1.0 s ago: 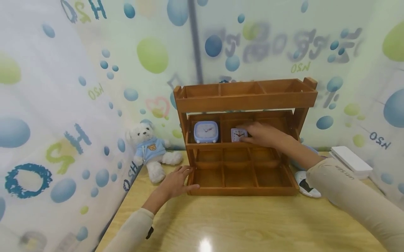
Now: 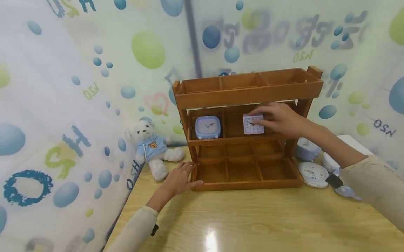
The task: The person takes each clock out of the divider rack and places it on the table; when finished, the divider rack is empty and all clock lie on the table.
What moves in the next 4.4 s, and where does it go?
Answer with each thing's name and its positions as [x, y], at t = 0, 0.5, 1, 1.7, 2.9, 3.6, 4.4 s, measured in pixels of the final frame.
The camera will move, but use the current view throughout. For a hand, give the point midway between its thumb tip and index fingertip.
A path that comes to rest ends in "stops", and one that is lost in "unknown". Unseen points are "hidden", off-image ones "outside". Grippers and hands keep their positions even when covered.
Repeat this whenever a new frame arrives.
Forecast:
small purple square clock: [254, 124] [304, 139] [329, 172] [319, 195] [320, 202] stops
right hand: [250, 119] [303, 134] [325, 167] [316, 189] [294, 164] [229, 129] [199, 129]

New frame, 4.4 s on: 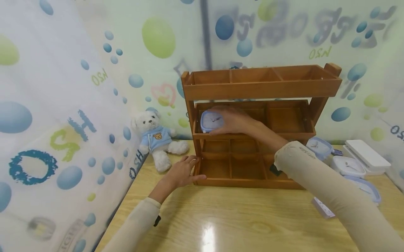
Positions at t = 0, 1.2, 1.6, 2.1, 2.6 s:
blue rounded square clock: [213, 121] [214, 120] [233, 126] [274, 144] [291, 166]
right hand: [205, 123] [206, 122] [226, 129] [268, 146] [284, 169]

